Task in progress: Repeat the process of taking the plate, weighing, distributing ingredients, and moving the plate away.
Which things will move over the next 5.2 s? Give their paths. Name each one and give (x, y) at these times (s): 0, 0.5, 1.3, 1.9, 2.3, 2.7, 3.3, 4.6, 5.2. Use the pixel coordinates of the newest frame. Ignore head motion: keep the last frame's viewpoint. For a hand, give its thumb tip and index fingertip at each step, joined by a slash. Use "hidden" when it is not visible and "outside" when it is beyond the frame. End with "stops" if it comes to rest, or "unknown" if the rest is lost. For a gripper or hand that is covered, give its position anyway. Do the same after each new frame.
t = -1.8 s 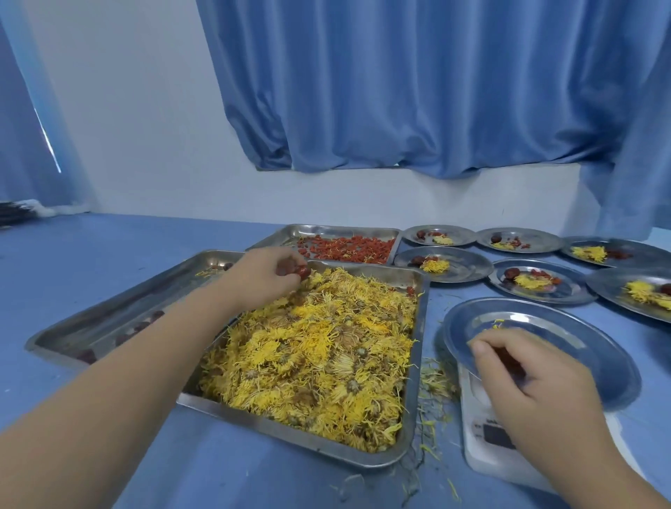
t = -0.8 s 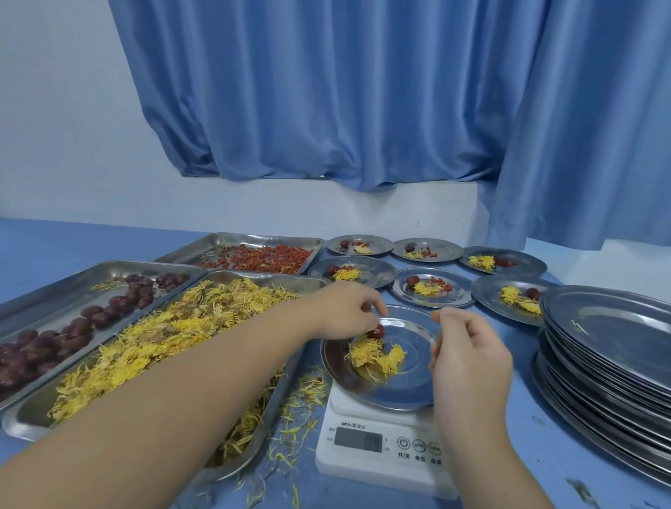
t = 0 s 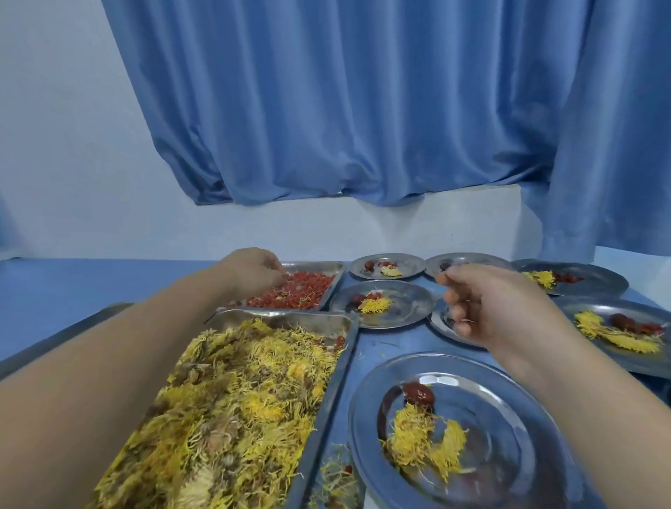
pinch of red goji berries: hidden hidden hidden hidden hidden hidden (334, 280) (463, 403) (463, 403)
left hand: (282, 273)/(281, 276) (300, 304)/(297, 304) (294, 299)/(303, 305) (302, 295)/(310, 292) (297, 307)/(308, 308) (291, 300)/(305, 303) (325, 286)/(334, 281) (466, 355)/(487, 354) (468, 376)/(491, 360)
right hand: (443, 274)/(433, 282) (454, 297)/(445, 304) (457, 297)/(448, 303) (466, 297)/(457, 299) (466, 299)/(456, 302) (465, 299)/(458, 303) (470, 291)/(464, 295) (537, 199)/(516, 210) (599, 464)/(575, 441)

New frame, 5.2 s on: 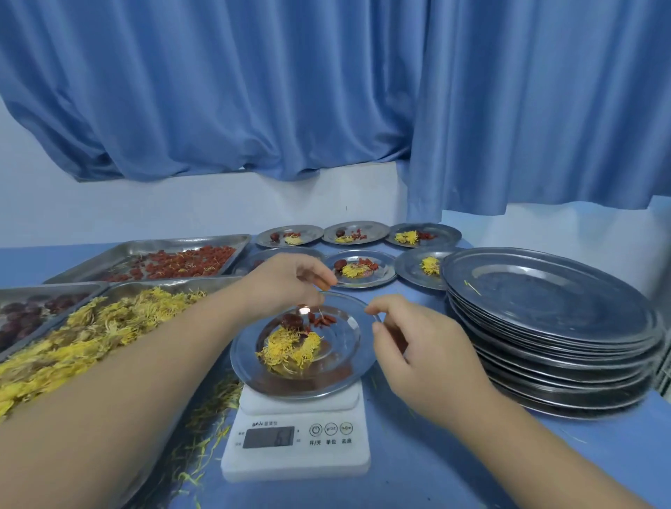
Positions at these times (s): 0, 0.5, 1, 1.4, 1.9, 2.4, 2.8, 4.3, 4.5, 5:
round steel plate: (305, 344) (305, 344) (305, 344) (305, 344) (312, 341) (326, 315) (308, 240) (282, 235) (282, 233) (288, 232)
dried red date: (291, 320) (291, 320) (291, 320) (291, 320) (290, 320) (303, 290) (293, 229) hidden (286, 225) (288, 227)
pinch of red goji berries: (321, 320) (321, 320) (321, 320) (321, 320) (317, 320) (331, 293) (317, 233) hidden hidden (301, 231)
left hand: (323, 300)/(337, 286) (273, 289)/(287, 278) (327, 274)/(323, 281) (265, 283)/(277, 281) (220, 236)/(235, 237) (192, 206)/(209, 206) (129, 188)/(155, 190) (133, 219)/(158, 213) (142, 218)/(162, 213) (149, 212)/(168, 207)
right hand: (372, 325)/(363, 316) (376, 334)/(373, 336) (372, 341)/(366, 347) (377, 341)/(381, 347) (371, 349)/(376, 343) (382, 326)/(395, 326) (348, 252)/(357, 247) (293, 234)/(292, 232) (289, 233)/(289, 231) (269, 223)/(270, 224)

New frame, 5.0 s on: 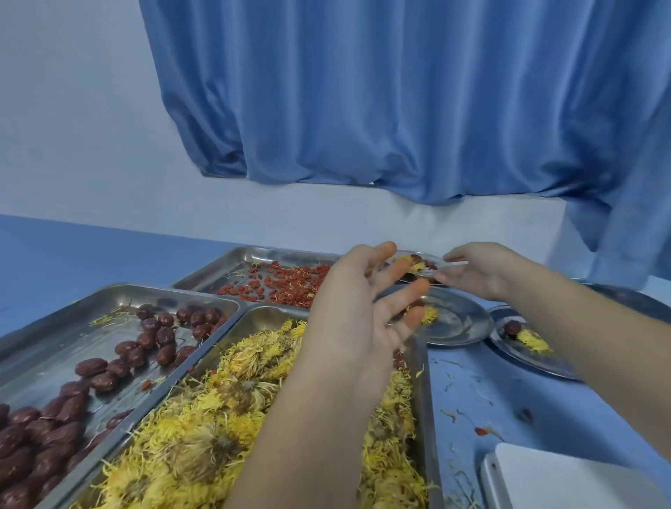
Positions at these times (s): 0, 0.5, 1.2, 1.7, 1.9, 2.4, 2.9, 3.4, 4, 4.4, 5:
left hand: (383, 250)/(401, 244) (670, 356)/outside outside outside outside outside unknown
right hand: (442, 262)/(443, 264) outside outside outside outside unknown

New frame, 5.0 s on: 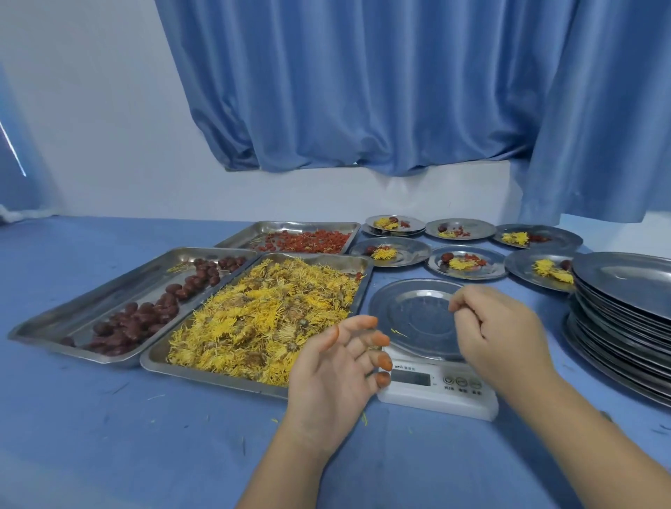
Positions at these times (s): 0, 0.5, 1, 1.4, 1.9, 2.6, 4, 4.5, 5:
bunch of dried yellow chrysanthemums: hidden hidden (293, 262) (273, 272) (256, 293) (335, 269) (432, 318) stops
left hand: (354, 331)/(384, 324) (302, 299)/(327, 287) (303, 264)/(304, 256) (280, 282)/(276, 271) (263, 304)/(266, 292) (326, 260)/(330, 275) (391, 292)/(399, 291) (408, 306)/(404, 307) (357, 268)/(349, 273)
right hand: (470, 311)/(456, 321) (452, 335)/(445, 350) (457, 340)/(448, 354) (452, 343)/(444, 358) (452, 345)/(444, 358) (487, 318)/(470, 330) (471, 327)/(454, 337) (484, 318)/(468, 327) (478, 324)/(461, 336)

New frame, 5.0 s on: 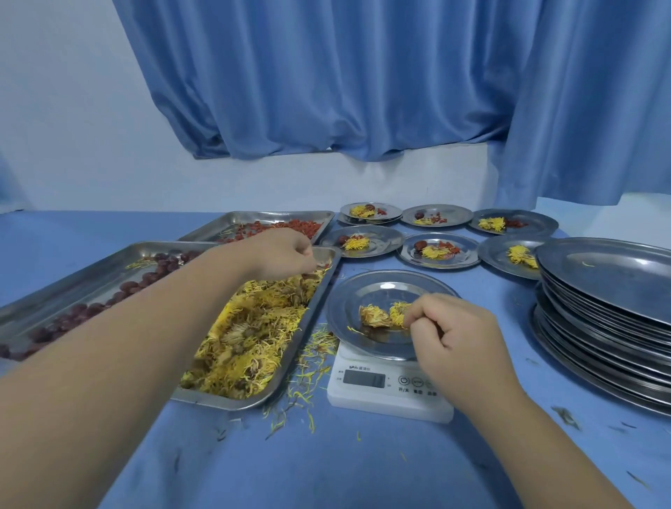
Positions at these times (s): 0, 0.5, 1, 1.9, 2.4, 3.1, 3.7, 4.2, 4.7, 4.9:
dried red date: hidden hidden hidden (177, 266) (368, 292) (385, 331) stops
left hand: (312, 261)/(302, 267) (191, 235)/(191, 259) (115, 297)/(135, 293) (187, 271)/(193, 265) (375, 300)/(382, 293) (350, 278)/(357, 271) (266, 231)/(270, 236) (296, 242)/(301, 245) (295, 243)/(301, 251) (294, 240)/(301, 243)
right hand: (429, 322)/(412, 335) (336, 334)/(324, 345) (284, 342)/(277, 348) (351, 294)/(326, 301) (447, 275)/(429, 260) (426, 275)/(409, 262) (372, 215)/(364, 220) (412, 215)/(405, 222) stops

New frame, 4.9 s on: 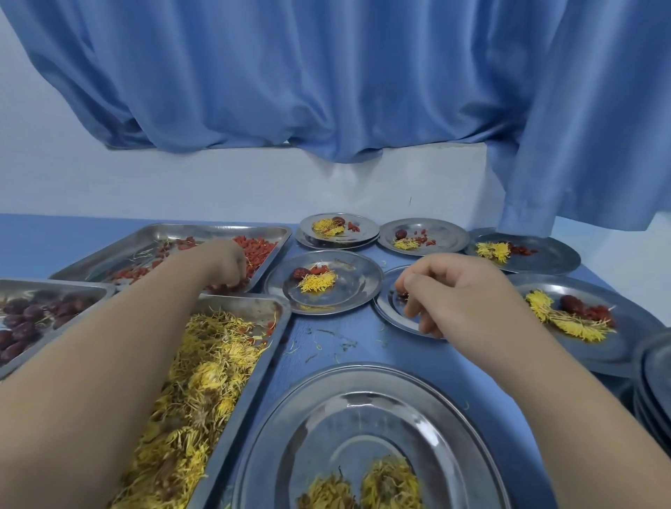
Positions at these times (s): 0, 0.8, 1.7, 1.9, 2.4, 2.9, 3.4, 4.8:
pinch of red goji berries: hidden (227, 259) (339, 418) (336, 429) (348, 433) stops
left hand: (228, 277)/(238, 282) (220, 263)/(226, 259) (358, 387)/(372, 394) (347, 398)/(369, 385) (350, 382)/(367, 390) (309, 407)/(318, 367) (230, 254)/(230, 240) (168, 354)/(182, 343)
right hand: (407, 276)/(398, 294) (414, 267)/(402, 284) (432, 273)/(425, 295) (432, 271)/(423, 300) (538, 500)/outside outside (561, 498)/(528, 504) (493, 501)/outside

